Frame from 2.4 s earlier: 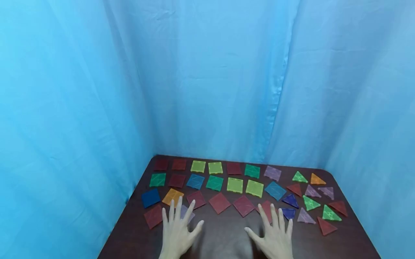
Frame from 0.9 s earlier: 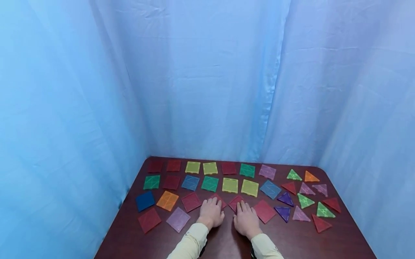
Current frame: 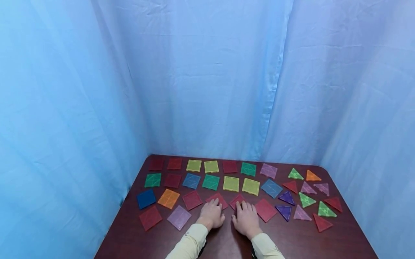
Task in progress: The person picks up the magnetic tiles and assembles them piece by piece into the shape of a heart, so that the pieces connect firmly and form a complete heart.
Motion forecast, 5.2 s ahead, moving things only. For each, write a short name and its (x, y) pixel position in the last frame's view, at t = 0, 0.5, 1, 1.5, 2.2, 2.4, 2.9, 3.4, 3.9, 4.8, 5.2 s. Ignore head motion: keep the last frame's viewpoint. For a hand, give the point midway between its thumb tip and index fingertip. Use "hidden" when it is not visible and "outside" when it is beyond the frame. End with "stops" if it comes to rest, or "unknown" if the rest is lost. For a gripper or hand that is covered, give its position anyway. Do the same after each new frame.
green square tile: (211, 182) (211, 182) (211, 182) (211, 182) (211, 182) (211, 182) (211, 182) (212, 182) (211, 182) (216, 186) (218, 190)
yellow square tile: (231, 183) (231, 183) (231, 183) (231, 183) (231, 183) (231, 183) (231, 183) (231, 184) (232, 184) (233, 189) (234, 191)
left hand: (225, 209) (226, 212) (231, 212) (231, 214) (231, 213) (231, 213) (223, 198) (218, 188) (219, 192) (224, 197) (226, 201)
right hand: (238, 208) (237, 211) (234, 213) (234, 214) (238, 212) (238, 212) (235, 199) (232, 191) (232, 192) (234, 198) (234, 200)

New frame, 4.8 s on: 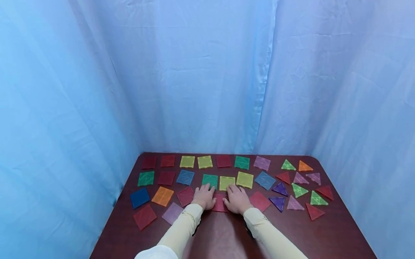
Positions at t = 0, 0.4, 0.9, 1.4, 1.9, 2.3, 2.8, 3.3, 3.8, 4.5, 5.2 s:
left hand: (218, 192) (221, 195) (221, 197) (221, 199) (219, 199) (218, 199) (216, 199) (199, 196) (191, 184) (195, 192) (197, 192)

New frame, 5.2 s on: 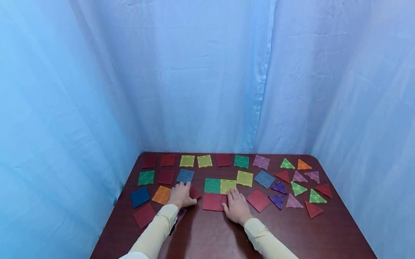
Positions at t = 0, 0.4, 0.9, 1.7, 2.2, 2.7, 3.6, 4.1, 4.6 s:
red square tile: (192, 192) (200, 183) (201, 181) stops
left hand: (197, 191) (205, 182) (206, 178) stops
right hand: (228, 196) (229, 196) (228, 197) (228, 197) (228, 197) (228, 197) (239, 185) (245, 179) (243, 179)

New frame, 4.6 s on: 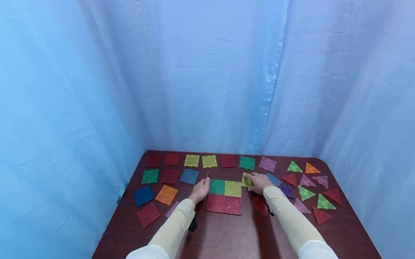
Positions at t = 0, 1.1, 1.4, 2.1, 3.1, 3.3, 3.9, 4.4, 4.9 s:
yellow square tile: (249, 181) (249, 178) (250, 180) (246, 184) (243, 184) (244, 185) (243, 184) (242, 185) (244, 190)
right hand: (249, 181) (252, 175) (252, 180) (247, 183) (244, 188) (244, 191) (243, 190) (246, 193) (225, 205)

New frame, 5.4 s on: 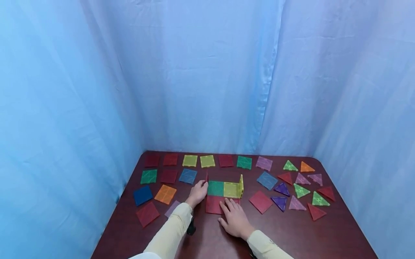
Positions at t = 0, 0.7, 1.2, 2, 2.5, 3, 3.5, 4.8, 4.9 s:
light blue square tile: (187, 176) (189, 176) (191, 175) (194, 175) (205, 169) (216, 171) (217, 178) stops
left hand: (210, 180) (195, 176) (197, 182) (196, 181) (207, 166) (217, 168) (218, 173) (213, 176) (212, 176)

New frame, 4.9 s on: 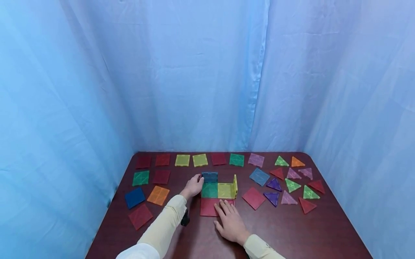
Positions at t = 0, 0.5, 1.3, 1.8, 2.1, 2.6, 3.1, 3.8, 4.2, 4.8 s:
red square tile: (254, 199) (254, 199) (253, 198) (250, 197) (248, 194) (246, 175) (229, 170) (225, 178) stops
left hand: (205, 175) (205, 175) (205, 176) (205, 176) (205, 176) (204, 177) (203, 176) (204, 177) (205, 179) (177, 186)
right hand: (218, 211) (223, 215) (250, 197) (248, 196) (246, 193) (248, 174) (229, 166) (228, 174) (231, 174) (234, 181)

